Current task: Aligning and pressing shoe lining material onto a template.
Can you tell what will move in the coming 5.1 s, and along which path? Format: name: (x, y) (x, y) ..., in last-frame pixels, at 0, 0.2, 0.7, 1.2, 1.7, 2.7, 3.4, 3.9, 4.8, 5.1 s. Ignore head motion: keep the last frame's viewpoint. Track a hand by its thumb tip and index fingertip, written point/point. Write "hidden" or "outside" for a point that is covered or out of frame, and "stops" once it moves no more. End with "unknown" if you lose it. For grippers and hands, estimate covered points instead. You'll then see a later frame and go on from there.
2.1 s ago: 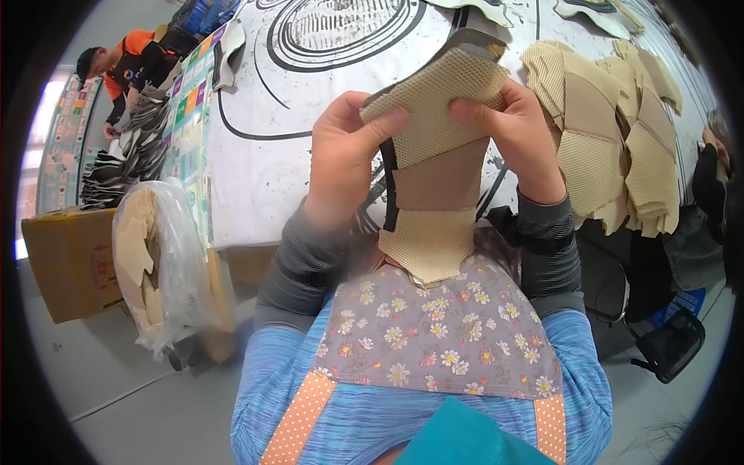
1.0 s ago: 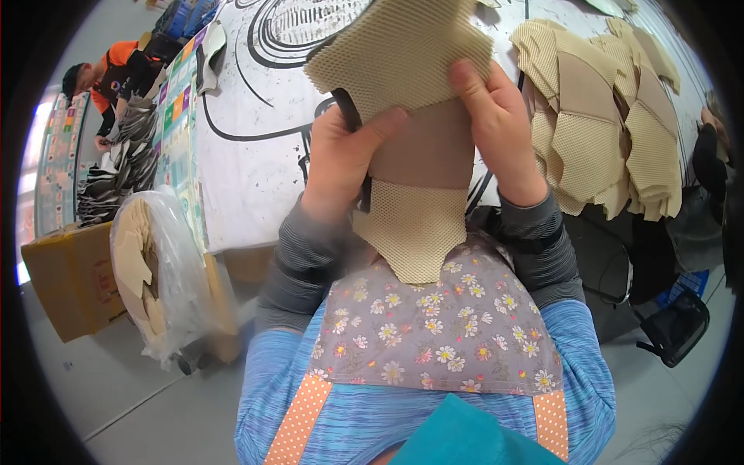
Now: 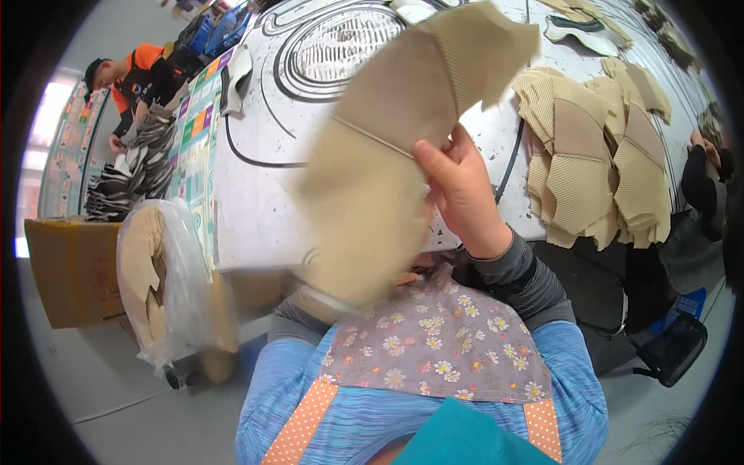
beige mesh lining on black-trimmed shoe panel: (395, 122) (423, 130) (418, 225) (413, 229) (399, 217) (399, 222) (407, 217) (411, 218) (416, 220) (419, 221)
left hand: (419, 180)/(403, 147) (381, 170)/(354, 134) (407, 207)/(403, 166) (406, 193)/(411, 173) (370, 163)/(377, 132) (349, 156)/(353, 137) (354, 151)/(336, 147) (354, 168)/(344, 169) (356, 173)/(346, 175) (370, 175)/(361, 177)
right hand: (426, 149)/(430, 112) (459, 136)/(455, 104) (461, 195)/(470, 183) (434, 152)/(432, 137) (428, 147)/(436, 134) (422, 145)/(427, 151) (433, 139)/(442, 144) (435, 144)/(444, 147) (427, 152)/(414, 149) (420, 162)/(416, 156)

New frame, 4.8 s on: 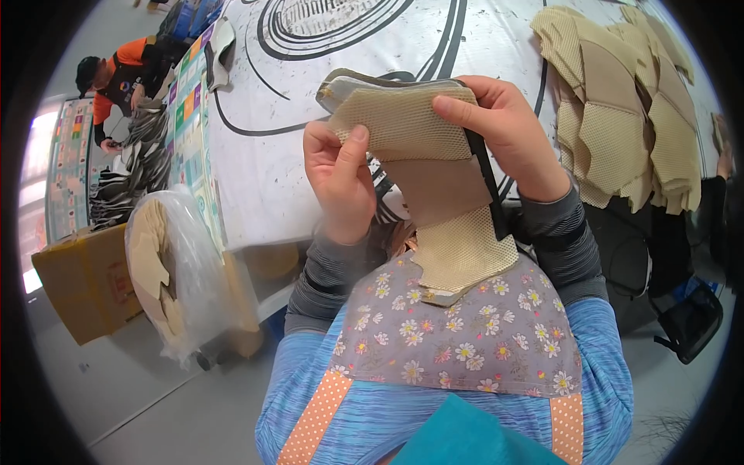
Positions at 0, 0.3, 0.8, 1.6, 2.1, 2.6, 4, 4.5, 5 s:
beige mesh lining on black-trimmed shoe panel: (432, 184) (436, 184) (450, 184) (440, 155) (435, 156) (452, 141) (445, 156) (437, 159) (438, 155)
left hand: (354, 134)/(343, 138) (371, 135)/(360, 138) (396, 128)/(376, 130) (395, 71)/(394, 50) (385, 65)/(382, 47) (442, 72)/(426, 48) (442, 49)/(442, 40) (440, 62)/(422, 35) (412, 40)/(412, 31)
right hand: (438, 101)/(422, 99) (431, 113)/(425, 106) (439, 110)/(445, 91) (485, 76)/(473, 44) (474, 81)/(459, 67) (505, 70)/(492, 43) (513, 87)/(499, 68) (491, 104)/(491, 79) (506, 86)/(482, 73)

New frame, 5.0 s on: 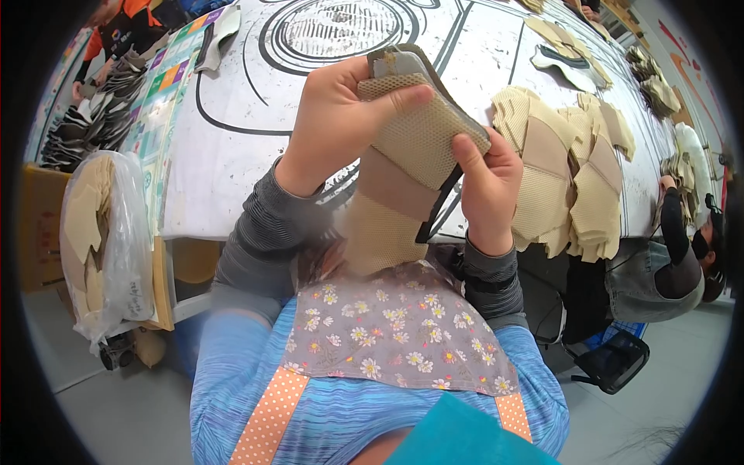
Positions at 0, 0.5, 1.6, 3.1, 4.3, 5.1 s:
beige mesh lining on black-trimmed shoe panel: (403, 177) (407, 171) (384, 158) (368, 159) (317, 180) (228, 195)
grey and white shoe template with black padding: (219, 37) (219, 37) (219, 37) (345, 62) (330, 102) (330, 102)
left hand: (419, 87)/(417, 80) (428, 109)/(416, 76) (167, 83)/(179, 75) (363, 201)/(365, 151) (355, 208)/(348, 160) (207, 221)/(220, 186)
right hand: (468, 136)/(451, 124) (496, 133)/(475, 114) (421, 148)/(418, 127) (406, 170)/(383, 141) (354, 203)/(349, 179) (300, 209)/(302, 198)

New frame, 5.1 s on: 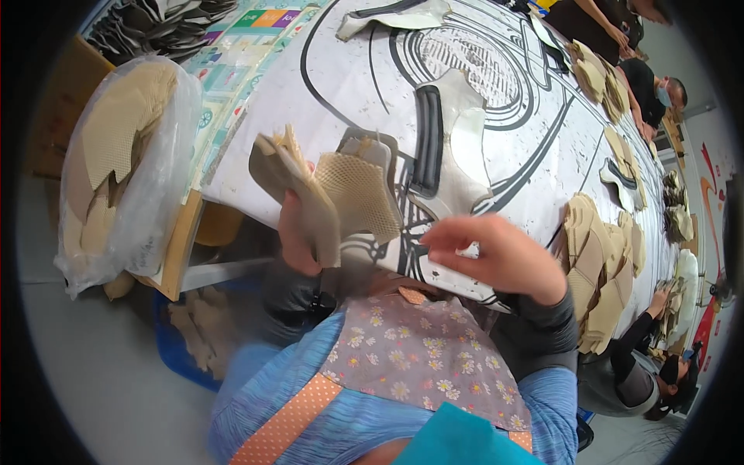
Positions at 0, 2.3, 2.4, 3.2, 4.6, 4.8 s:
beige mesh lining on black-trimmed shoe panel: (325, 192) (292, 171) (283, 182) (149, 350) hidden hidden
grey and white shoe template with black padding: (451, 142) (451, 142) (451, 142) (451, 142) (470, 241) (470, 237)
left hand: (291, 212)/(315, 175) (259, 194)/(293, 165) (264, 195)/(297, 169) (150, 353)/(144, 329) (402, 241)/(410, 239) (426, 259)/(437, 257)
right hand: (434, 256)/(432, 244) (641, 253)/(640, 252) (622, 295)/(624, 279) (480, 312)/(468, 288) (549, 304)/(551, 296) (573, 295)/(576, 283)

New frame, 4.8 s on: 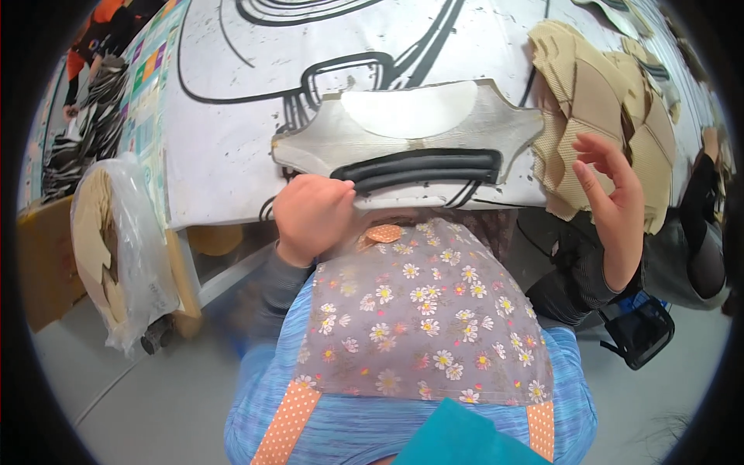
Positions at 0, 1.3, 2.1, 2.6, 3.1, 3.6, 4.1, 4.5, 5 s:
beige mesh lining with taupe centre: (595, 102) (480, 162) (420, 185) (427, 153) (420, 137) (420, 135) (424, 136) (430, 137) (442, 133)
left hand: (340, 188)/(343, 183) (437, 222)/(456, 159) (360, 174)/(388, 145) (380, 145)/(394, 120) (376, 129)/(391, 111) (377, 127)/(392, 112) (380, 128)/(408, 104) (379, 125)/(408, 103) (390, 133)/(405, 110)
right hand: (582, 164)/(581, 143) (443, 300)/(424, 253) (509, 212)/(474, 198) (454, 121)/(443, 101) (444, 108)/(436, 96) (444, 109)/(438, 97) (447, 111)/(440, 98) (453, 106)/(442, 97) (479, 103)/(471, 94)

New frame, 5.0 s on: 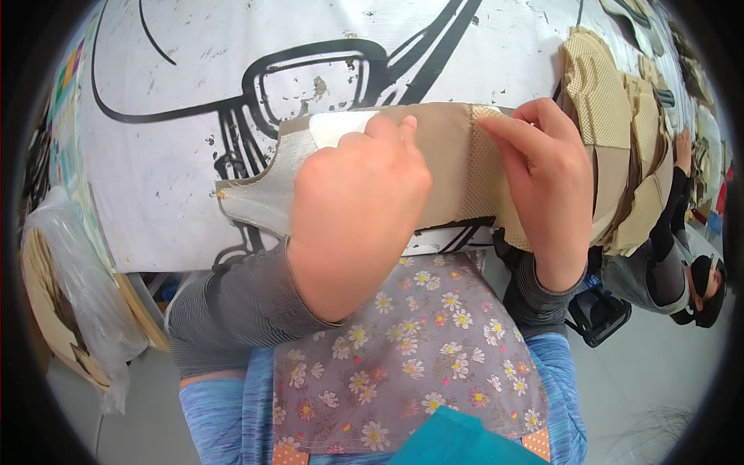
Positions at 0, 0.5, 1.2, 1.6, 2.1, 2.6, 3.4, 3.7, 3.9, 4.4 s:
grey and white shoe template with black padding: (314, 139) (314, 139) (327, 142) (324, 172) (316, 182) (317, 192) (303, 206) (288, 188) (275, 193) (275, 177)
beige mesh lining with taupe centre: (444, 163) (452, 164) (440, 216) (436, 261) (433, 274) (430, 268) (400, 264) (393, 266) (373, 268) (362, 266)
left hand: (379, 166)/(401, 131) (386, 166)/(415, 114) (363, 206)/(391, 170) (338, 220)/(368, 230) (336, 239)/(360, 260) (365, 238)/(385, 245) (353, 226)/(338, 263) (324, 211)/(300, 233) (306, 208)/(280, 223) (286, 196)/(259, 210)
right hand: (503, 139)/(496, 125) (502, 117)/(514, 98) (425, 137)/(425, 110) (446, 189)/(449, 141) (449, 198)/(438, 178) (439, 199)/(430, 181) (426, 201)/(415, 174) (413, 195)/(421, 167) (404, 203)/(408, 171) (406, 204)/(409, 172)

